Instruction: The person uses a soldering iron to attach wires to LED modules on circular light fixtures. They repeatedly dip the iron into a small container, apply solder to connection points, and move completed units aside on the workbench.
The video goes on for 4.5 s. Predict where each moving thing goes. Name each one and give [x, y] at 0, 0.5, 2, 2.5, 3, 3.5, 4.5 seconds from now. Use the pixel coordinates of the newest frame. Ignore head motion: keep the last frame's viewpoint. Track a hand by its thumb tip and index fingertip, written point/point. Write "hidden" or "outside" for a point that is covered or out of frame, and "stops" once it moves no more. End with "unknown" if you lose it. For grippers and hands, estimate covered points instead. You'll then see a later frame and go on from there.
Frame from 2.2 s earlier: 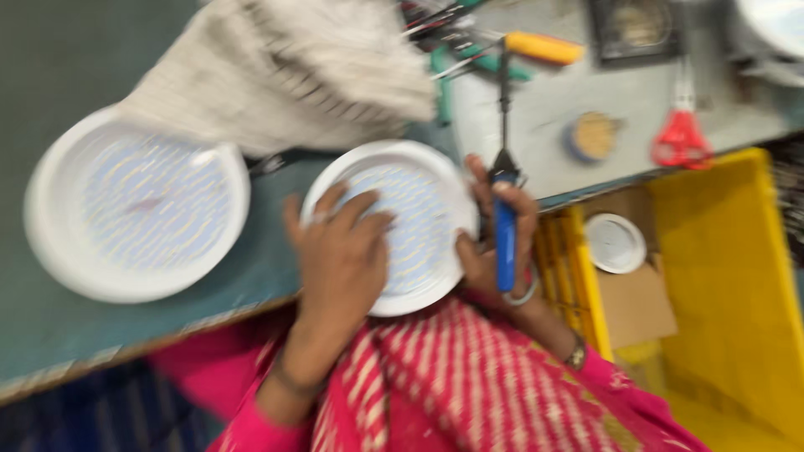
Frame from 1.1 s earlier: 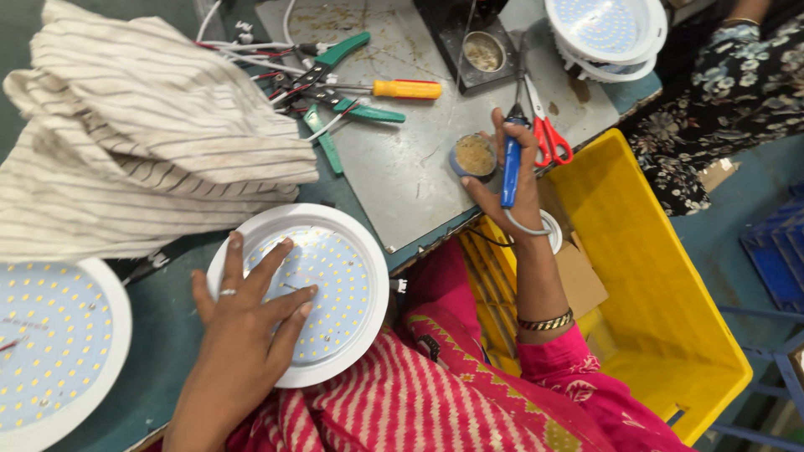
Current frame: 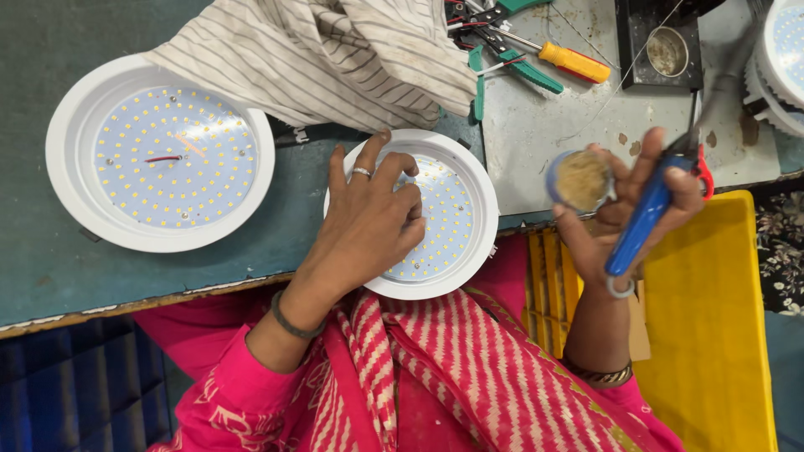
blue-handled soldering iron: [678, 161] [545, 156] [489, 160] [668, 136] [683, 154] [656, 242] [685, 234]
small blue flux container: [579, 181] [479, 202] [447, 203] [574, 156] [605, 153] stops
left hand: [422, 222]/[408, 216] [409, 226]/[412, 217] [409, 221]/[402, 216] [404, 216]/[399, 218] [402, 220]/[395, 219] stops
right hand: [555, 209]/[663, 181] [471, 232]/[528, 178] [448, 234]/[473, 191] [552, 184]/[649, 152] [600, 174]/[683, 148] [685, 251]/[678, 238] [720, 235]/[698, 226]

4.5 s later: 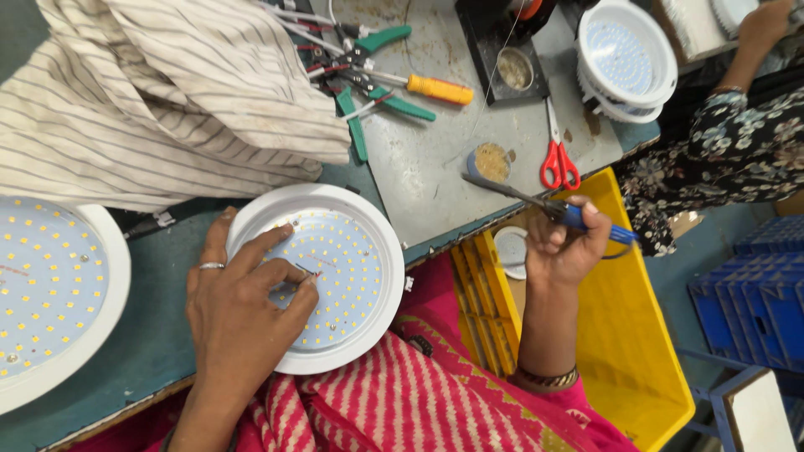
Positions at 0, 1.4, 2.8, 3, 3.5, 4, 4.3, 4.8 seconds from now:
small round white LED light fixture: [312, 279] [306, 266] [306, 269] [284, 283] [237, 290] [300, 275] [302, 264] [308, 260]
blue-handled soldering iron: [565, 213] [439, 241] [449, 231] [466, 225] [498, 212] [382, 210] [383, 198] [404, 216]
left hand: [307, 286]/[297, 282] [298, 276]/[293, 276] [300, 282]/[293, 279] [243, 306]/[250, 280] [175, 327]/[143, 293] [288, 213]/[296, 191] [301, 280]/[297, 268] [302, 253]/[306, 246]
right hand: [591, 208]/[573, 205] [453, 241]/[446, 231] [469, 228]/[463, 218] [489, 215]/[492, 200] [535, 225]/[522, 199] [363, 259]/[379, 228] [376, 254]/[374, 215] [380, 273]/[394, 230]

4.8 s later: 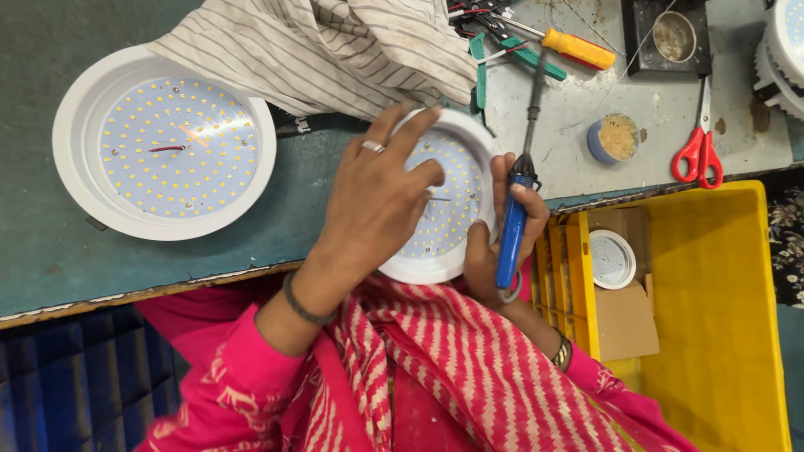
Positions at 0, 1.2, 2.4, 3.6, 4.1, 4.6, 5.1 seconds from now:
small round white LED light fixture: [422, 196] [424, 209] [424, 208] [427, 223] [428, 215] [415, 209] [415, 210]
blue-handled soldering iron: [521, 178] [516, 200] [510, 196] [706, 149] [629, 157] [504, 173] [542, 157]
small blue flux container: [613, 139] [613, 139] [613, 139] [613, 139] [540, 197] [457, 213] [484, 196]
left hand: [421, 186]/[427, 180] [428, 213]/[421, 206] [427, 213]/[440, 205] [426, 226]/[420, 216] [423, 226]/[415, 214] [415, 219]/[409, 206] [418, 219]/[409, 206]
right hand: [479, 230]/[511, 187] [478, 247]/[504, 216] [479, 241]/[499, 212] [593, 182]/[688, 153] [521, 227]/[609, 180] [449, 243]/[485, 200] [473, 228]/[526, 180]

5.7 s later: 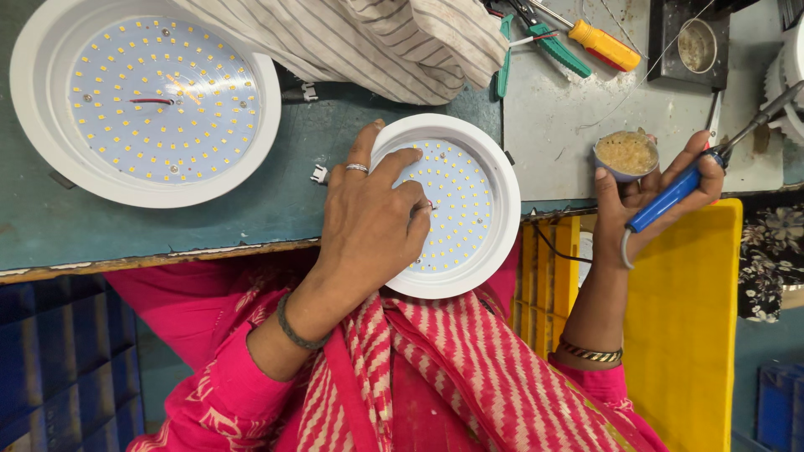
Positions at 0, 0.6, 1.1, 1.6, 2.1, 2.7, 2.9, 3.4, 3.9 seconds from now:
blue-handled soldering iron: [710, 161] [648, 232] [649, 232] [653, 228] [666, 225] [569, 234] [566, 234] [570, 237] [563, 235]
left hand: [425, 206]/[418, 195] [423, 213]/[416, 203] [423, 214]/[414, 209] [423, 217]/[416, 211] [423, 216]/[417, 209] [420, 210]/[413, 197] stops
right hand: [597, 177]/[696, 165] [677, 243]/[672, 232] [674, 238]/[666, 231] [680, 233]/[670, 226] [702, 224]/[680, 217] [608, 236]/[593, 227] [602, 234]/[585, 224] [602, 239]/[590, 227] [596, 238]/[581, 231]

